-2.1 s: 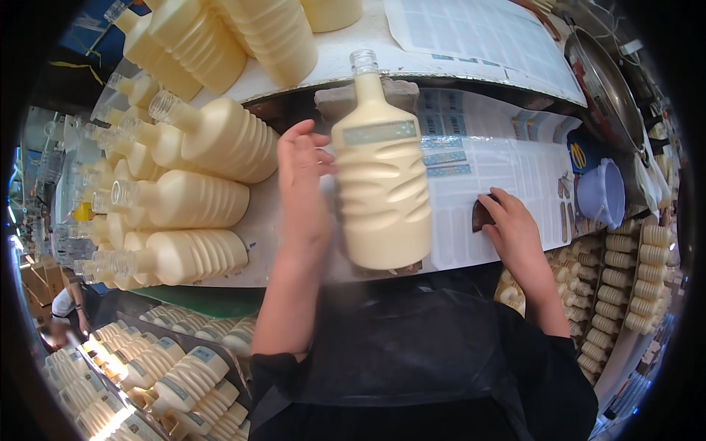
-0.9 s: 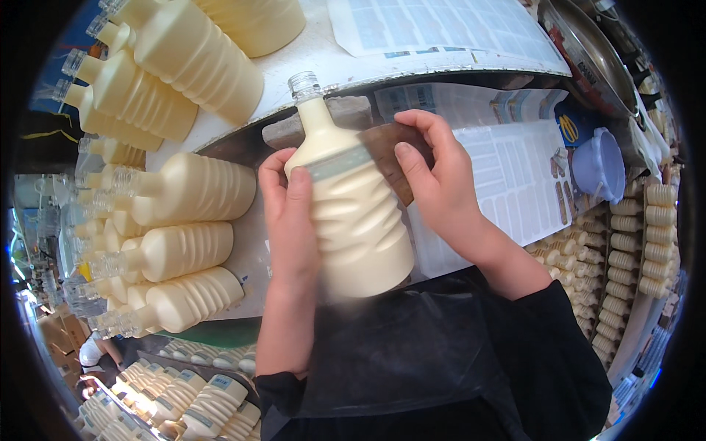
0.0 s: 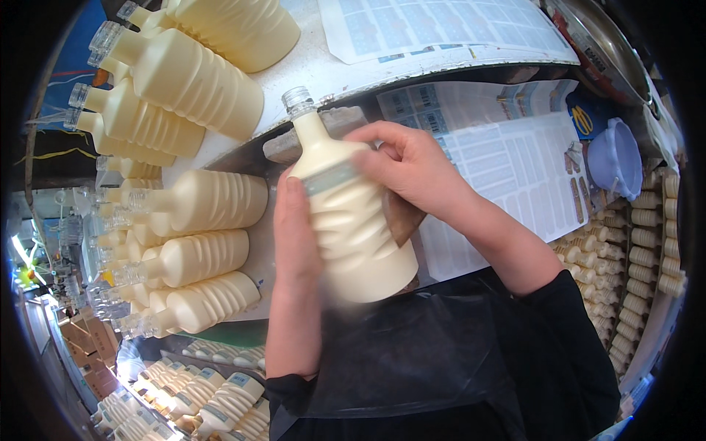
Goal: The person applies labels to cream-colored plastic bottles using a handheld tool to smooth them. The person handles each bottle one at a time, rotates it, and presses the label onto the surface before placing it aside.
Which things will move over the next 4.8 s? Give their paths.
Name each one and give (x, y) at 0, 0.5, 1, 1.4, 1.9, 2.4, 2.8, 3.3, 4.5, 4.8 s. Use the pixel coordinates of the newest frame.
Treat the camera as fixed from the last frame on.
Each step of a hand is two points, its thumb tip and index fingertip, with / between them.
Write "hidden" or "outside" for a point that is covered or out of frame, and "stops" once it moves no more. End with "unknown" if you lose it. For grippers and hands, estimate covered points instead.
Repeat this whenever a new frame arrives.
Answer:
cream ribbed bottle: (350, 217) (347, 217) (341, 215) (344, 213) (353, 209) (361, 204) (352, 211) (352, 213) (349, 209) (346, 210)
brown flat scraper: (404, 215) (422, 229) (412, 259) (413, 264) (427, 247) (429, 240) (425, 201) (407, 201) (377, 145) (365, 181)
left hand: (283, 176)/(312, 160) (318, 213)/(280, 180) (335, 222)/(283, 178) (337, 229)/(308, 184) (361, 224)/(305, 186) (369, 218)/(310, 182) (287, 187)/(292, 161) (293, 171)/(299, 162) (358, 230)/(303, 180) (359, 223)/(288, 181)
right hand: (349, 158)/(347, 147) (378, 178)/(361, 159) (372, 202)/(368, 165) (384, 205)/(376, 152) (391, 199)/(384, 155) (393, 194)/(388, 150) (381, 146)/(369, 137) (352, 144)/(348, 156) (384, 136)/(385, 110) (370, 184)/(359, 165)

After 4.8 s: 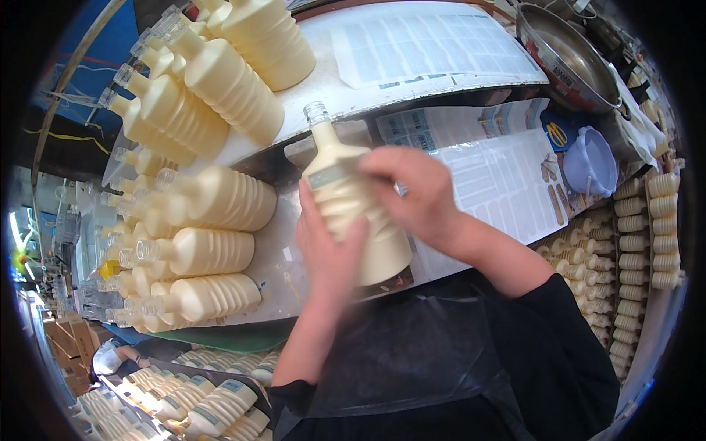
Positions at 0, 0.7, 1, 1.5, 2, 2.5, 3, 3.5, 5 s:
brown flat scraper: (370, 176) (353, 156) (401, 147) (365, 130) (400, 142) (409, 220) (392, 213) (392, 212) (402, 214)
left hand: (362, 220)/(301, 183) (377, 227)/(315, 179) (377, 223)/(311, 175) (373, 227)/(308, 179) (347, 208)/(284, 175) (324, 180)/(314, 158) (343, 173)/(313, 159) (347, 174)/(312, 162) (303, 185)/(321, 168)
right hand: (373, 180)/(366, 163) (357, 155)/(362, 140) (401, 137)/(406, 127) (372, 125)/(376, 109) (403, 118)/(387, 115) (366, 167)/(361, 159) (356, 164)/(364, 158) (355, 163)/(364, 157) (379, 169)/(373, 162)

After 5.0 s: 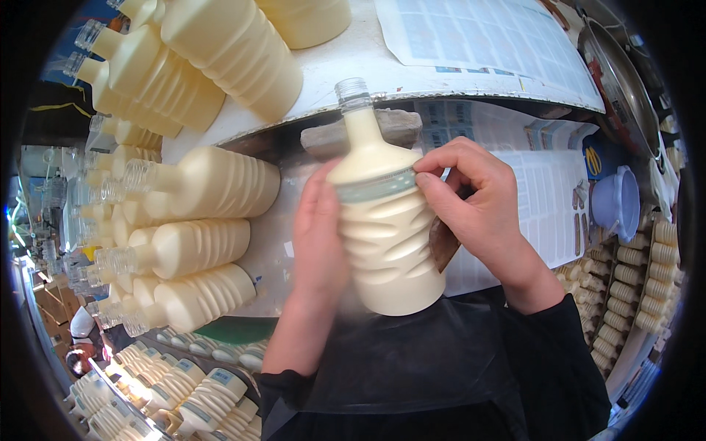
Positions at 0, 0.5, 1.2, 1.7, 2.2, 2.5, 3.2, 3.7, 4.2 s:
brown flat scraper: (443, 243) (445, 247) (440, 268) (440, 244) (438, 242) stops
left hand: (319, 179)/(342, 157) (341, 188)/(326, 156) (363, 179)/(347, 159) (378, 184)/(346, 156) (376, 183)/(347, 157) (377, 189)/(346, 156) (355, 182)/(343, 153) (367, 182)/(340, 147) (368, 183)/(334, 148)
right hand: (424, 179)/(418, 168) (425, 190)/(417, 169) (404, 188)/(408, 153) (426, 178)/(428, 147) (426, 179)/(434, 144) (424, 180)/(431, 145) (410, 163)/(416, 146) (394, 176)/(404, 152) (400, 162)/(398, 148)

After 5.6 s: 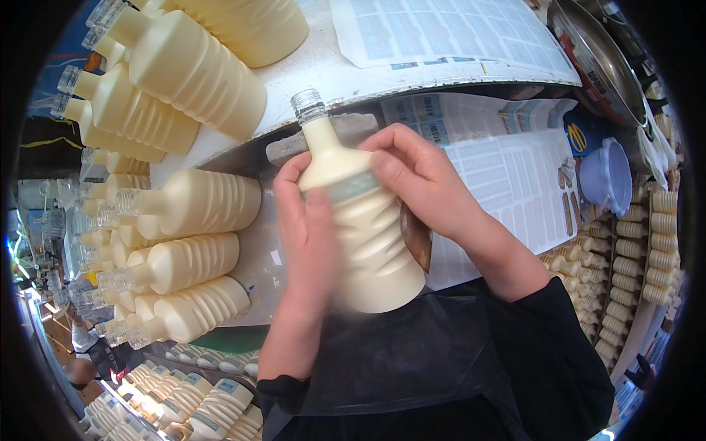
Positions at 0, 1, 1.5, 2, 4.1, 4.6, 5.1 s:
cream ribbed bottle: (356, 223) (357, 223) (354, 224) (356, 220) (357, 215) (351, 209) (346, 210)
brown flat scraper: (417, 237) (422, 128) (352, 123) (365, 131) (376, 118) (333, 249) (459, 195)
left hand: (326, 186)/(306, 159) (315, 224)/(288, 178) (373, 249)/(327, 210) (348, 247)/(297, 196) (287, 174)/(312, 160) (299, 221)/(297, 198) (348, 261)/(302, 227)
right hand: (365, 163)/(364, 153) (434, 107)/(415, 94) (359, 121)/(360, 80) (373, 129)/(378, 86) (385, 122)/(388, 82) (359, 241)/(346, 230) (452, 161)/(440, 141)

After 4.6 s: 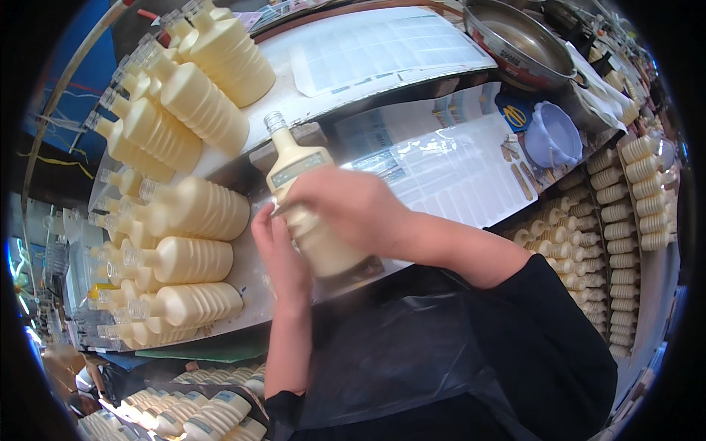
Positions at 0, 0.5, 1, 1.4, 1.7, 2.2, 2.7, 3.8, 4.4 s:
brown flat scraper: (293, 209) (414, 190) hidden hidden hidden (420, 275) hidden (393, 276) (399, 266)
blue barcode label: hidden hidden (420, 163) (430, 215) (436, 226) (379, 225) (338, 243) (338, 252) (339, 249)
left hand: (276, 215)/(275, 202) (319, 248)/(280, 224) (323, 252)/(282, 227) (323, 245)/(279, 222) (330, 260)/(280, 232) (335, 263)/(289, 236) (320, 238)/(292, 225) (326, 254)/(290, 233) (324, 253)/(289, 231)
right hand: (312, 204)/(300, 193) (401, 163)/(388, 149) (435, 197)/(432, 177) (451, 237)/(441, 218) (447, 258)/(440, 238) (395, 242)/(394, 230) (356, 276)/(358, 276) (350, 249)/(364, 210) (352, 240)/(361, 207)

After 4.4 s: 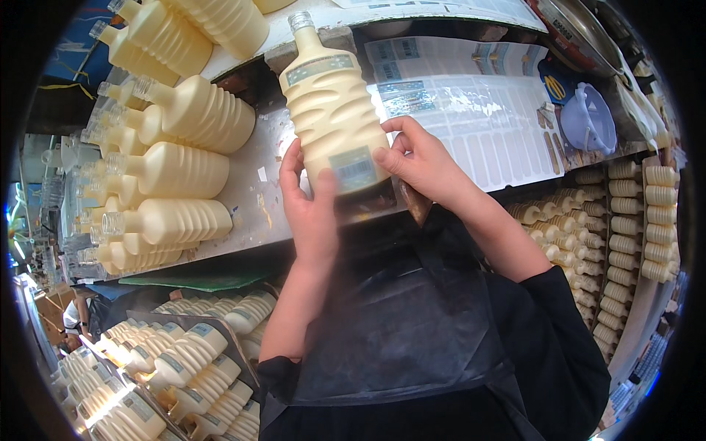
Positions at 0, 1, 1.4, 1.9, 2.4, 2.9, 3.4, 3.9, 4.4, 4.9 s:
brown flat scraper: (416, 203) (412, 207) (413, 207) (363, 149) (368, 150) (373, 151) (378, 152) (389, 126) (397, 140) (404, 152)
left hand: (335, 171)/(298, 143) (343, 170)/(299, 142) (343, 171)/(299, 142) (357, 177)/(300, 141) (315, 173)/(301, 150) (291, 176)/(304, 151) (345, 158)/(300, 140) (338, 152)/(303, 137) (310, 149)/(306, 137) (343, 150)/(307, 131)
right hand: (370, 162)/(384, 130) (367, 165)/(387, 132) (368, 164)/(387, 130) (375, 137)/(368, 112) (379, 203)/(366, 188) (353, 225)/(333, 215) (389, 149)/(389, 124) (396, 139)/(391, 122) (353, 212)/(337, 203) (401, 140)/(407, 120)

